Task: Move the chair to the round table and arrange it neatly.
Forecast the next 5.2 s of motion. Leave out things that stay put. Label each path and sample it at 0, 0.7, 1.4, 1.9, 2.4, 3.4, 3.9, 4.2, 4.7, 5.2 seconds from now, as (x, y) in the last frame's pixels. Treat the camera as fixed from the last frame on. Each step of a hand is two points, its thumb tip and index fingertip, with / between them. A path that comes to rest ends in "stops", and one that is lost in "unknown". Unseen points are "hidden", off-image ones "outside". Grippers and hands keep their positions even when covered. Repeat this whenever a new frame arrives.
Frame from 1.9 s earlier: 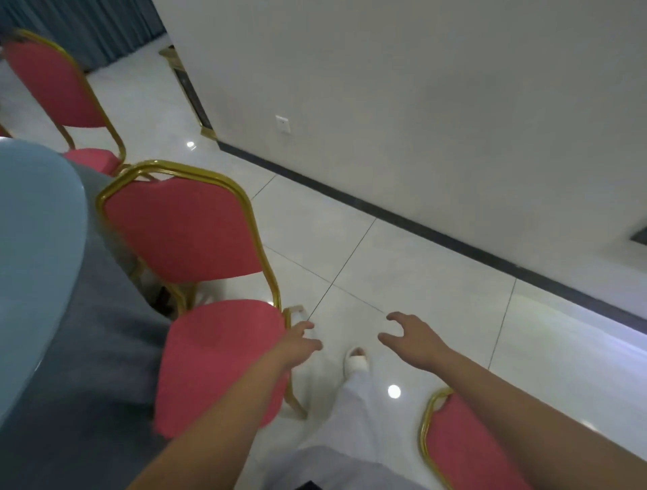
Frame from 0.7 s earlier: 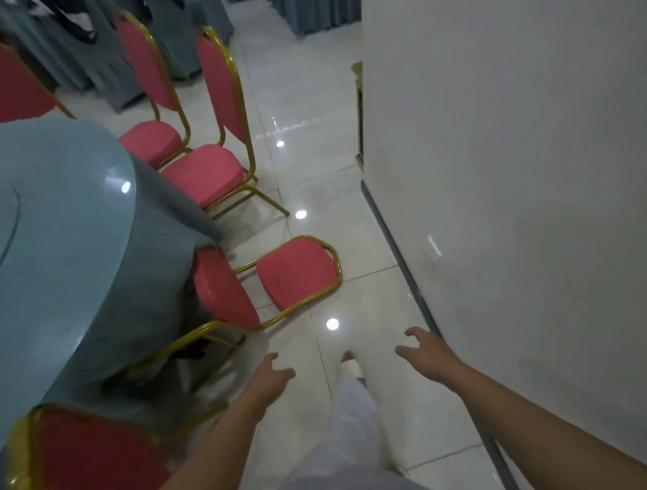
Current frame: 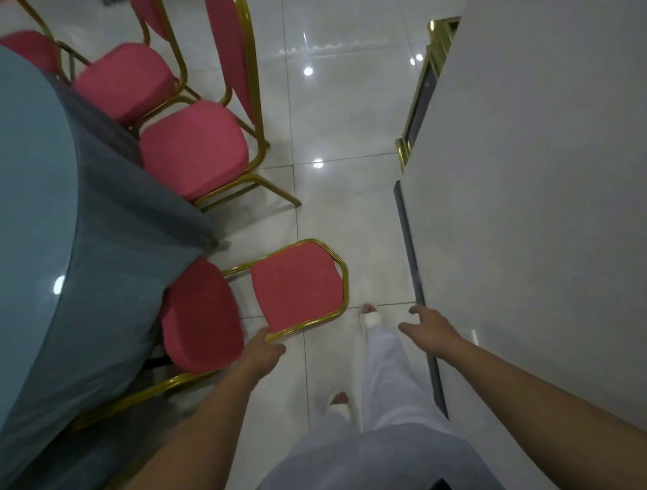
red chair with gold frame: (253, 305) (253, 305) (268, 301) (252, 287) (221, 294) (189, 431) (173, 449) (212, 470) (210, 425) (214, 399)
left hand: (282, 350)/(273, 332) (311, 287)/(314, 289) (315, 307)/(328, 313) (326, 294)/(338, 302) (291, 342)/(300, 355) outside outside outside outside outside/(219, 487)
right hand: (397, 324)/(409, 310) (362, 279)/(373, 276) (339, 270)/(341, 267) (344, 238)/(345, 231) (276, 237)/(248, 177) (211, 440)/(164, 345) (151, 439)/(132, 424) outside (277, 438)/(265, 416) (248, 341)/(255, 338)

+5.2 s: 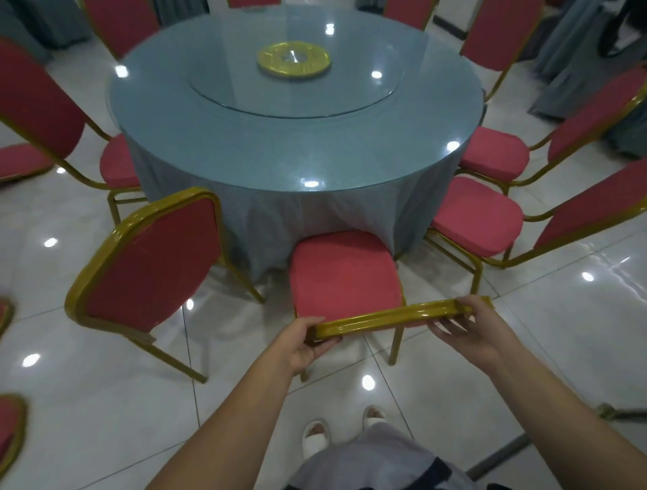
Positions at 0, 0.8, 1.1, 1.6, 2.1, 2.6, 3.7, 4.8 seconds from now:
red chair with gold frame: (352, 298) (355, 280) (345, 266) (355, 277) stops
red chair with gold frame: (505, 220) (505, 220) (505, 220) (505, 220) (505, 220) (509, 216) (496, 243) (456, 210)
left hand: (329, 322)/(327, 321) (373, 306)/(358, 303) (351, 287)/(340, 281) (524, 264)/(524, 250) (573, 216)/(570, 208) outside/(646, 173) outside/(644, 214) (588, 193)/(565, 164)
right hand: (447, 302)/(451, 306) (428, 294)/(433, 289) (406, 274)/(406, 264) (561, 282)/(555, 268) outside outside outside (611, 160)/(591, 134)

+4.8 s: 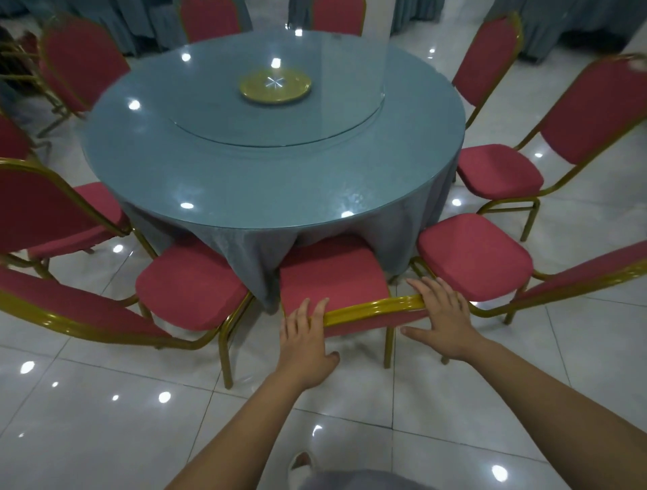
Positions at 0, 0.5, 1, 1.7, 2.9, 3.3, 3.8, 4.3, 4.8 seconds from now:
red chair with gold frame: (500, 268) (500, 268) (500, 268) (510, 267) (498, 258) (475, 233) (487, 229) (503, 216) (503, 216)
left hand: (338, 352)/(323, 296) (374, 342)/(351, 291) (585, 371)/(574, 326) outside outside/(606, 240) (615, 208)/(583, 207) (642, 196)/(602, 202) outside outside
right hand: (401, 327)/(410, 279) (451, 332)/(449, 287) outside outside outside (627, 192)/(610, 170) (641, 187)/(620, 165) outside outside

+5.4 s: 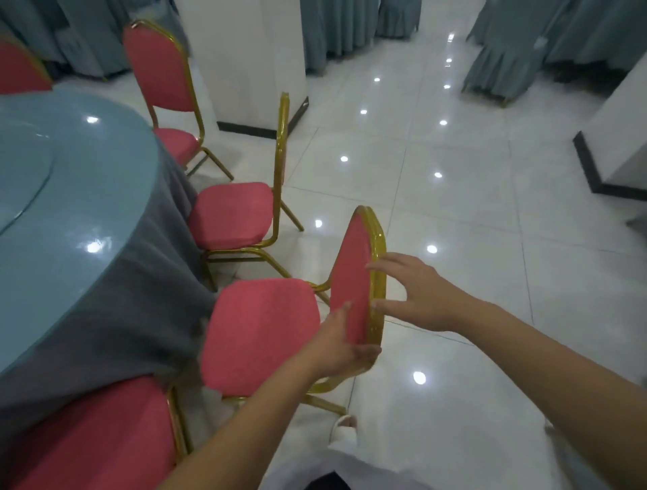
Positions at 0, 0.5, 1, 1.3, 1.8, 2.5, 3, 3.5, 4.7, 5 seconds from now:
red chair with gold frame: (298, 323) (300, 326) (296, 322) (270, 314) (248, 304) (252, 303) (243, 294) (238, 300) (236, 311) (236, 311)
left hand: (383, 347)/(360, 298) (383, 316)/(355, 304) (372, 321)/(368, 311) (331, 315)/(329, 308) (287, 291)/(292, 284) (282, 299)/(287, 289) (285, 282)/(288, 276) (271, 298)/(280, 285) (294, 134)/(281, 134) (288, 136)/(281, 134)
right hand: (368, 300)/(365, 262) (357, 246)/(352, 253) (388, 254)/(368, 248) (343, 254)/(332, 240) (296, 229)/(291, 214) (300, 232)/(285, 221) (303, 208)/(302, 202) (294, 222)/(295, 212) (293, 102)/(278, 97) (287, 105)/(285, 106)

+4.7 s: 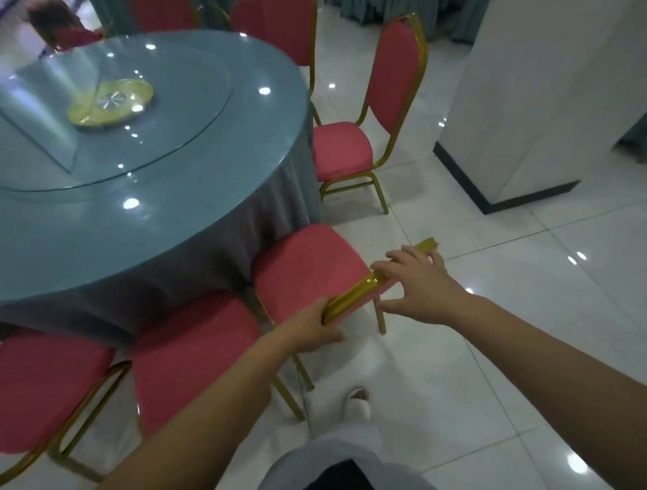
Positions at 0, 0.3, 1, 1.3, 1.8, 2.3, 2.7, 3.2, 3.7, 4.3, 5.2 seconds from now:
red chair with gold frame: (332, 285) (330, 286) (345, 274) (347, 274) (355, 265) stops
red chair with gold frame: (364, 133) (364, 133) (364, 133) (364, 133) (364, 133) (364, 133) (364, 133) (361, 119) (372, 134) (366, 140) (374, 131)
left hand: (342, 335)/(337, 308) (335, 326)/(346, 303) (399, 293)/(396, 292) (416, 287)/(410, 286) (496, 180)/(469, 177) (465, 136)/(454, 131) (441, 82)/(419, 81) (437, 48)/(416, 47) (442, 66)/(428, 54) (443, 67)/(435, 67) (446, 25)/(424, 33)
right hand: (374, 302)/(371, 267) (399, 271)/(397, 268) (448, 226)/(449, 226) (455, 226)/(460, 224) (505, 167)/(486, 166) (501, 100)/(493, 97) (476, 46)/(468, 45) (429, 27)/(415, 13) (424, 43)/(420, 42) (425, 42)/(424, 41) (436, 15)/(418, 22)

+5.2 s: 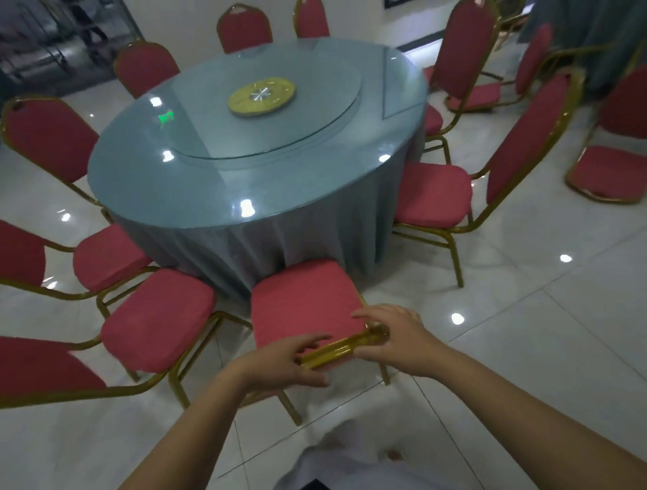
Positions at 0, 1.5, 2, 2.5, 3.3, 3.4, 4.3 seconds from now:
red chair with gold frame: (313, 328) (329, 317) (329, 317) (329, 317) (329, 317) (329, 317) hidden
red chair with gold frame: (465, 184) (494, 149) (512, 176) (479, 183) (499, 163) stops
left hand: (331, 380)/(335, 337) (562, 128)/(559, 126) (577, 173)/(566, 162) (533, 186)/(532, 178) (600, 99)/(560, 110) (586, 79)/(553, 89) (520, 9)/(495, 14)
right hand: (353, 350)/(349, 316) (614, 92)/(601, 65) (590, 126)/(582, 128) (550, 133)/(547, 137) (586, 85)/(559, 94) (576, 71)/(553, 78) outside

